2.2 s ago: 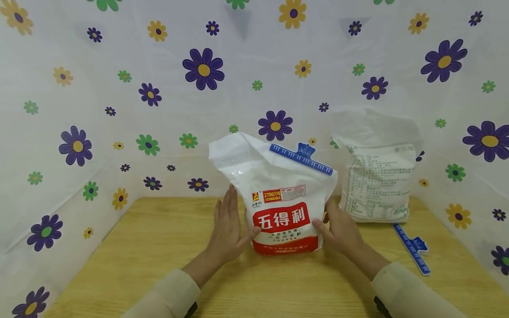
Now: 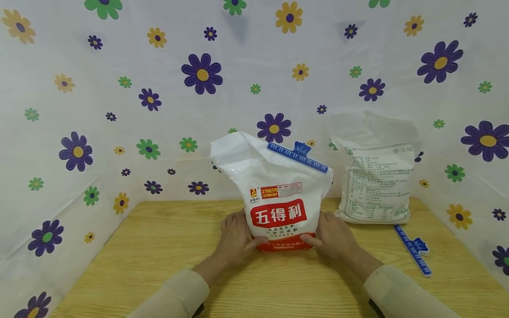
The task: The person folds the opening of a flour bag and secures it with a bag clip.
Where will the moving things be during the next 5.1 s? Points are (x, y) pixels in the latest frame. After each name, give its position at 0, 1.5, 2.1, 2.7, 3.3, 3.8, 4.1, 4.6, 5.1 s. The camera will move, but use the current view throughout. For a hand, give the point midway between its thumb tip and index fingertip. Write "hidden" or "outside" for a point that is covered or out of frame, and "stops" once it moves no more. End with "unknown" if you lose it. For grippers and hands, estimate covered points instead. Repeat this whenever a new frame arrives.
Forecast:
white flour bag with red label: (278, 197) (276, 192) (275, 188) (273, 186) (273, 184) (273, 183) (273, 181) (273, 179) (272, 177)
left hand: (252, 219) (248, 217) (248, 215) (247, 214) (247, 213) (247, 212) stops
right hand: (294, 219) (291, 216) (292, 214) (291, 212) (291, 212) (292, 211) (292, 210) stops

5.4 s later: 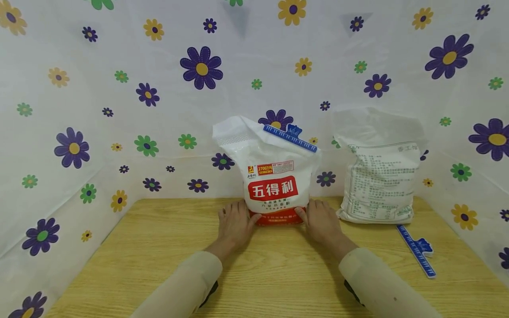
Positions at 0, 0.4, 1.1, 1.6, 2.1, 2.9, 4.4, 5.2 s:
left hand: (246, 206) (246, 205) (245, 202) (237, 204) (230, 210) (211, 214) (271, 223) (280, 224)
right hand: (291, 205) (291, 204) (290, 202) (293, 202) (304, 209) (326, 207) (365, 188) (347, 169)

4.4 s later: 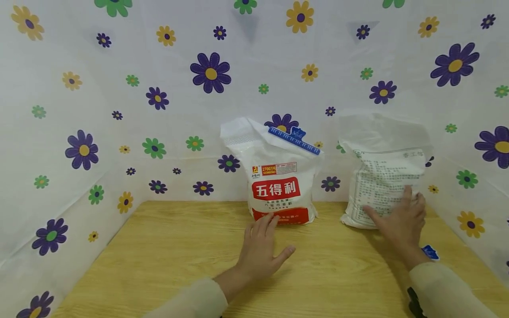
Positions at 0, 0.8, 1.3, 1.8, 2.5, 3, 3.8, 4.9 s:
white flour bag with green text: (386, 177) (386, 177) (383, 182) (383, 187) (377, 191) (370, 195) (366, 201) (357, 207)
left hand: (276, 226) (285, 227) (286, 229) (289, 226) (293, 224) (297, 224) (302, 222) (307, 220)
right hand: (370, 193) (352, 173) (354, 173) (350, 176) (346, 180) (342, 185) (337, 189) (328, 195)

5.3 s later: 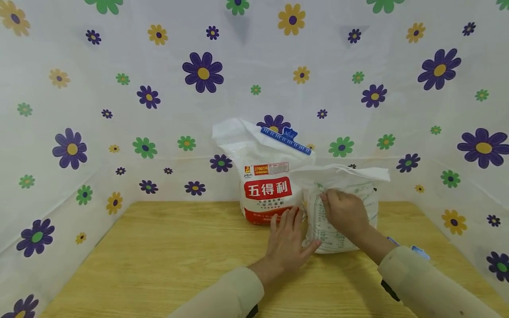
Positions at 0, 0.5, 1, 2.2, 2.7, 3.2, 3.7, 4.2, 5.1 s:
white flour bag with green text: (340, 208) (335, 212) (333, 208) (333, 201) (331, 200) (329, 199) (328, 200) (323, 202) (315, 204)
left hand: (300, 219) (299, 220) (297, 226) (297, 228) (294, 229) (292, 230) (292, 229) (287, 232) (280, 234)
right hand: (314, 196) (307, 199) (314, 199) (342, 208) (335, 220) (332, 222) (331, 224) (329, 227) (321, 229)

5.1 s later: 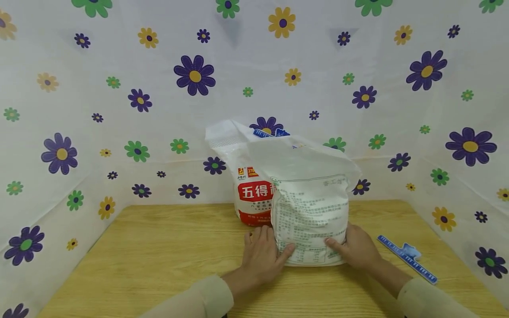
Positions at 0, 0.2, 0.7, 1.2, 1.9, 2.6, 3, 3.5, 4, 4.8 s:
white flour bag with green text: (309, 204) (307, 204) (299, 207) (289, 209) (278, 210) (277, 210) (277, 210) (278, 211) stops
left hand: (275, 235) (273, 236) (266, 238) (257, 241) (245, 241) (235, 225) (234, 205) (253, 164) (271, 143) (261, 163)
right hand: (315, 229) (312, 231) (304, 232) (296, 233) (286, 236) (306, 224) (321, 192) (313, 164) (293, 174) (297, 185)

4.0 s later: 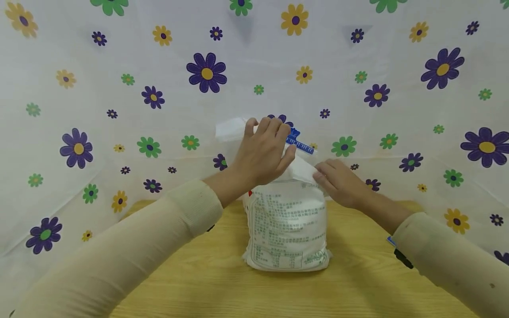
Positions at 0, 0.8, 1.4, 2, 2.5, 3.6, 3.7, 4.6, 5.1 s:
blue bag clip: (391, 240) (391, 240) (391, 240) (415, 260) (408, 254) (364, 197) (362, 196) (337, 190) (318, 180)
left hand: (282, 141) (271, 161) (270, 163) (275, 161) (275, 161) (276, 161) (275, 160) (275, 158) (277, 163)
right hand: (303, 173) (307, 183) (351, 200) (393, 242) (381, 234) (350, 185) (346, 184) (327, 180) (312, 174)

